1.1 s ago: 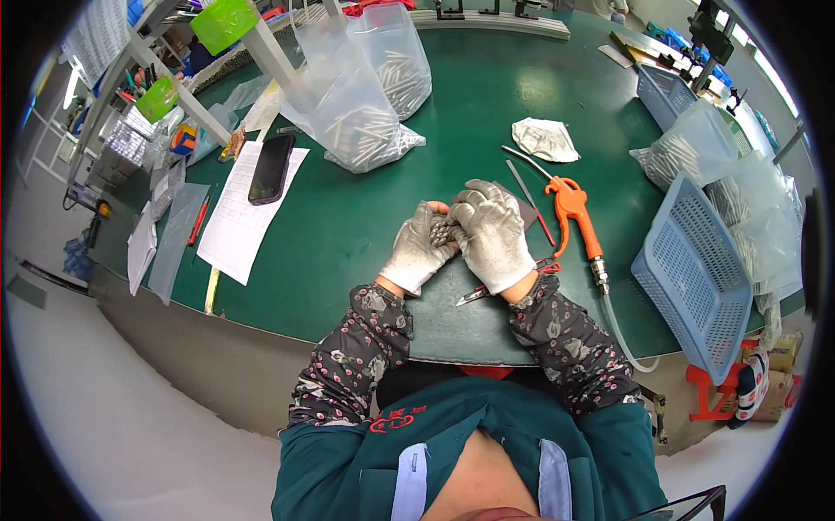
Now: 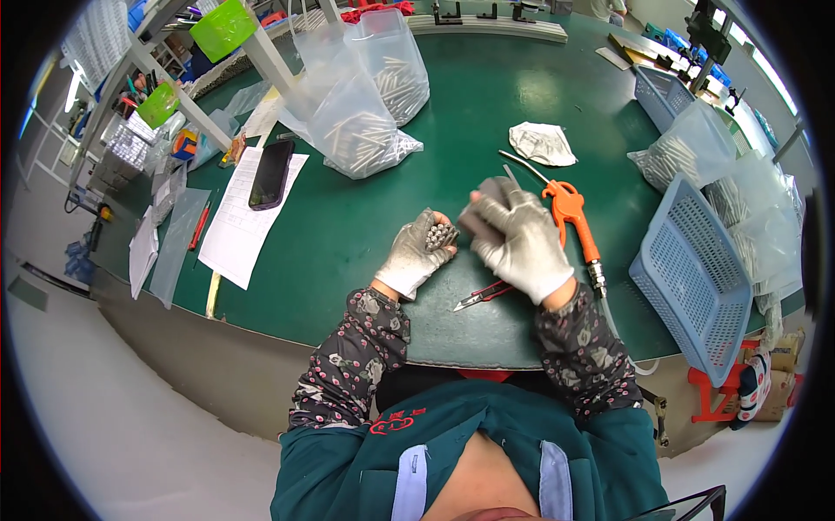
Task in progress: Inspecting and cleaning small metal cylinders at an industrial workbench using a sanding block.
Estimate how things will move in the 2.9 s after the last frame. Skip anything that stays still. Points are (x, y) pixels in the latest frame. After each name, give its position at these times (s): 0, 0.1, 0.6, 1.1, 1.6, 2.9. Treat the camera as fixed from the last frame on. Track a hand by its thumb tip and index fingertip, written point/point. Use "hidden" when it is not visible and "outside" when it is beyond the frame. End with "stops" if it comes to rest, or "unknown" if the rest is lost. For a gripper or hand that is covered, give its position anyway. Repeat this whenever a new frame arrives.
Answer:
dark gray sanding block: (487, 212) (456, 235) (450, 236) (445, 235) (441, 234) (477, 231)
right hand: (473, 239)/(476, 213) (459, 245)/(462, 225) (460, 240)/(460, 227) (453, 236)/(456, 224) (453, 234)/(454, 222) (475, 236)/(475, 215)

